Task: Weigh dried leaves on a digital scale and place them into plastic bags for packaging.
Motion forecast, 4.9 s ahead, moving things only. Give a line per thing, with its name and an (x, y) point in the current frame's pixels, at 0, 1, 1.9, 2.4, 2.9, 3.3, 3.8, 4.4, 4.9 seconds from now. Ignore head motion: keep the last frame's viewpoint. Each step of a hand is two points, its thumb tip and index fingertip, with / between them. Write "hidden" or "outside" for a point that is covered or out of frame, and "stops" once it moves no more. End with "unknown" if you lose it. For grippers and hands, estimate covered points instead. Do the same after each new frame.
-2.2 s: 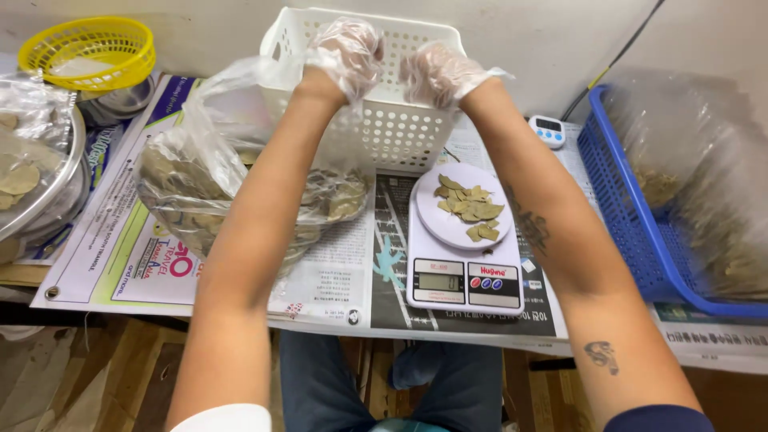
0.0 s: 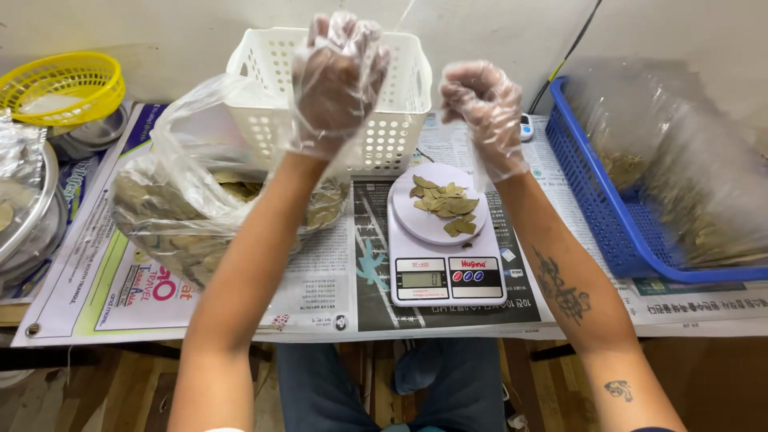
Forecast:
small clear plastic bag: (478, 150) (423, 162) (426, 147) (418, 153) (408, 154) (418, 153) (407, 157) (425, 167) (414, 166)
left hand: (379, 52)/(362, 54) (414, 154)/(411, 152) (423, 157)/(407, 156) (414, 153)/(401, 132) (388, 132)/(397, 130) (399, 149)/(405, 135) (378, 134)/(392, 129) (415, 151)/(419, 131) (440, 223)/(433, 139)
right hand: (453, 78)/(448, 80) (437, 152)/(447, 131) (434, 150)/(443, 149) (443, 148)/(443, 135) (515, 117)/(430, 126) (518, 116)/(427, 129) (520, 121)/(416, 137) (496, 139)/(405, 138) (493, 150)/(405, 145)

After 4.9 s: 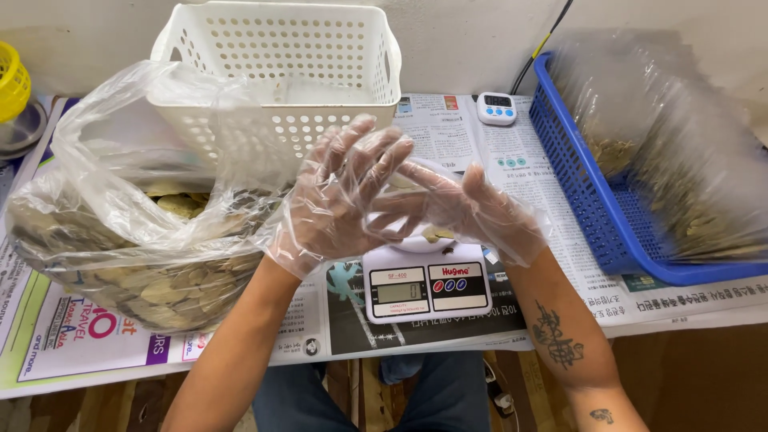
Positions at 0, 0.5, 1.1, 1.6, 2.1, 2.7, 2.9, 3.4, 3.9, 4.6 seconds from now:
small clear plastic bag: (384, 180) (382, 181) (362, 153) (369, 150) (378, 160) (401, 158) (398, 155) (390, 146) (401, 148) (405, 152)
small pile of dried bay leaves: (437, 235) (437, 235) (437, 235) (419, 209) (412, 208) (418, 197) stops
left hand: (419, 236)/(406, 145) (391, 192)/(401, 148) (384, 181)/(336, 121) (381, 177)/(345, 110) (395, 185)/(368, 113) (423, 178)/(394, 122) (392, 188)/(372, 138) (336, 181)/(311, 135) (298, 287)/(282, 252) (344, 184)/(341, 163)
right hand: (476, 172)/(372, 155) (454, 168)/(366, 163) (401, 237)/(380, 195) (407, 176)/(413, 180) (424, 225)/(398, 190) (424, 133)/(424, 125) (284, 182)/(265, 185) (158, 185)/(194, 177) (237, 195)/(187, 191) (261, 218)/(206, 181)

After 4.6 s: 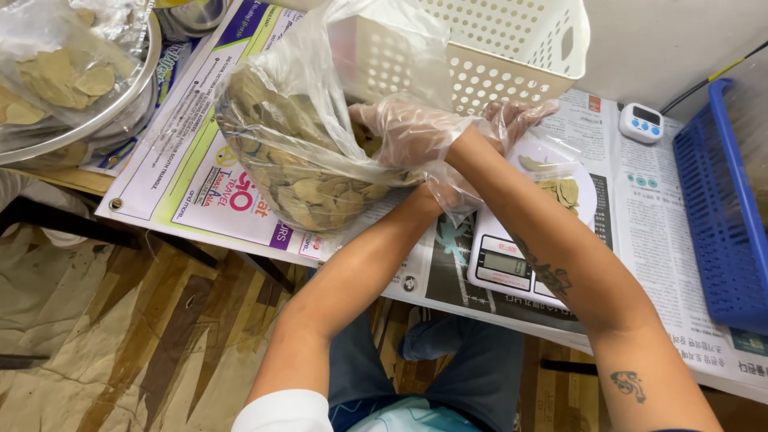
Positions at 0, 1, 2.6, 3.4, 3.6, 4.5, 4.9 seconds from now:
small clear plastic bag: (542, 142) (554, 142) (525, 129) (511, 116) (512, 114) (526, 115) (524, 116)
handful of dried bay leaves: hidden (398, 96) (681, 85) (569, 186) (572, 191) hidden hidden
left hand: (470, 155)/(466, 135) (540, 160)/(545, 191) (533, 138)/(498, 77) (519, 127)/(510, 68) (518, 127)/(508, 68) (529, 135)/(527, 73) (525, 137)/(522, 80)
right hand: (381, 163)/(342, 112) (400, 152)/(372, 117) (660, 82)/(653, 92) (548, 200)/(557, 170) (541, 216)/(559, 163) (577, 175)/(584, 133) (626, 175)/(611, 149)

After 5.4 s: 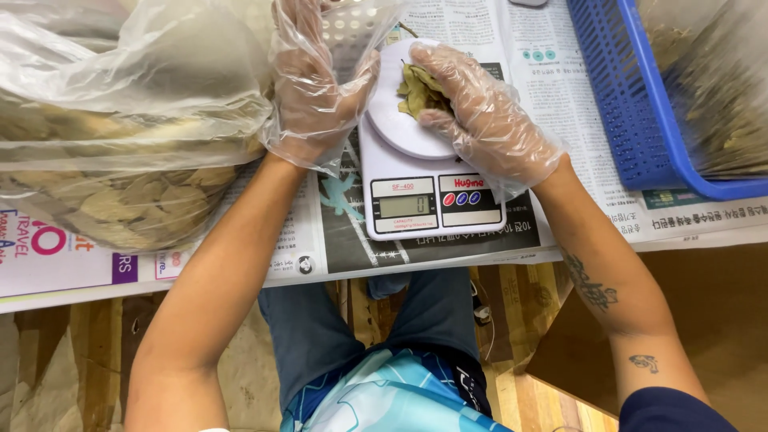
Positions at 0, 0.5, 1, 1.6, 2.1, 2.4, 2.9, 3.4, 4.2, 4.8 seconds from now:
small clear plastic bag: (358, 30) (365, 35) (372, 44) (369, 47) (374, 47) (375, 52) (366, 53) (366, 47) (373, 49) (382, 52)
small pile of dried bay leaves: (422, 94) (436, 95) (436, 95) (418, 97) (440, 95) (440, 95) (418, 93) (409, 83) (430, 133) outside
left hand: (369, 62)/(343, 72) (384, 69)/(330, 28) (394, 71)/outside (389, 70)/outside (400, 74)/outside (395, 76)/outside (385, 65)/outside (391, 68)/outside (390, 77)/outside (407, 90)/outside
right hand: (423, 113)/(416, 52) (469, 69)/(459, 23) (477, 93)/(470, 52) (436, 95)/(406, 73) (506, 117)/(493, 123) (488, 124)/(492, 113) (393, 121)/(399, 77) (383, 138)/(383, 88) (456, 122)/(419, 127) outside

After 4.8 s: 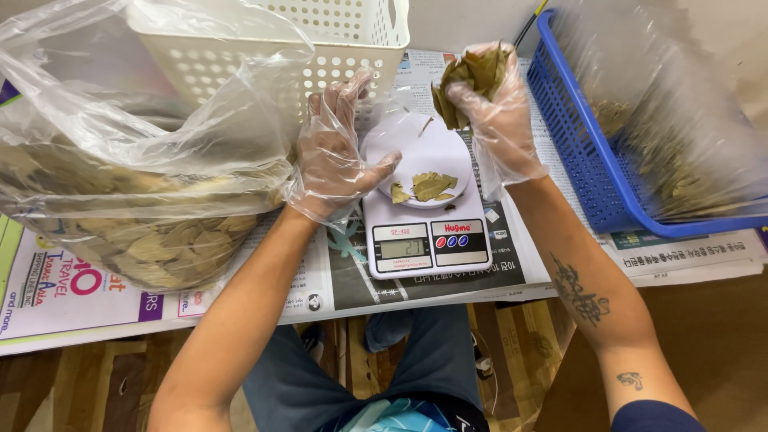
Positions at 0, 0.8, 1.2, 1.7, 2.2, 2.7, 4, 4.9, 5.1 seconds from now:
small clear plastic bag: (382, 126) (367, 125) (364, 122) (364, 133) (364, 133) (355, 125) (344, 111) (340, 118) (340, 112)
small pile of dried bay leaves: (470, 84) (443, 74) (430, 99) (412, 116) (424, 190) stops
left hand: (402, 155)/(360, 76) (398, 147)/(347, 91) (391, 148)/(320, 94) (367, 124)/(347, 77) (395, 151)/(349, 77) (383, 127)/(331, 61) (360, 120)/(314, 63) (355, 124)/(318, 73) (356, 117)/(319, 68)
right hand: (450, 85)/(469, 56) (427, 68)/(495, 66) (403, 99)/(427, 88) (399, 108)/(406, 108) (436, 101)/(422, 101) (424, 282)/(420, 270) (390, 187)/(374, 131) (385, 117)/(380, 126) (387, 127)/(390, 121)

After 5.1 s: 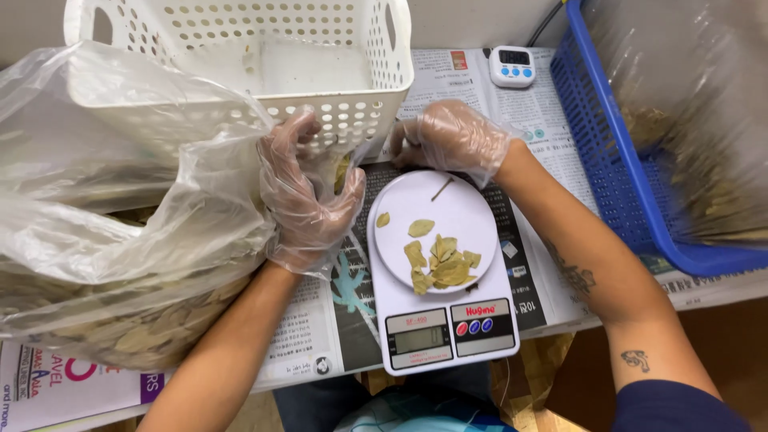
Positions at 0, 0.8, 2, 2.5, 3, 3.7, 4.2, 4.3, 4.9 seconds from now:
small clear plastic bag: (336, 162) (334, 159) (349, 159) (342, 161) (340, 158) (342, 160) (344, 161) (346, 159) (361, 171)
white digital kitchen scale: (439, 282) (439, 282) (430, 257) stops
small pile of dried bay leaves: (440, 264) (440, 264) (440, 264) (431, 236) (423, 211) (433, 228) (433, 228) (433, 228) (426, 239)
left hand: (356, 165)/(308, 115) (356, 164)/(309, 115) (357, 169)/(318, 122) (361, 170)/(314, 121) (358, 171)/(314, 120) (361, 172)/(317, 120) (358, 172)/(319, 122) (360, 173)/(321, 123) (380, 191)/(344, 123)
right hand: (391, 152)/(394, 143) (435, 193)/(443, 183) (446, 345)/(490, 250) (379, 270)/(370, 206) (414, 210)/(413, 200) (477, 214)/(462, 182) (476, 205)/(452, 188) (475, 208)/(448, 192) (450, 248)/(409, 242)

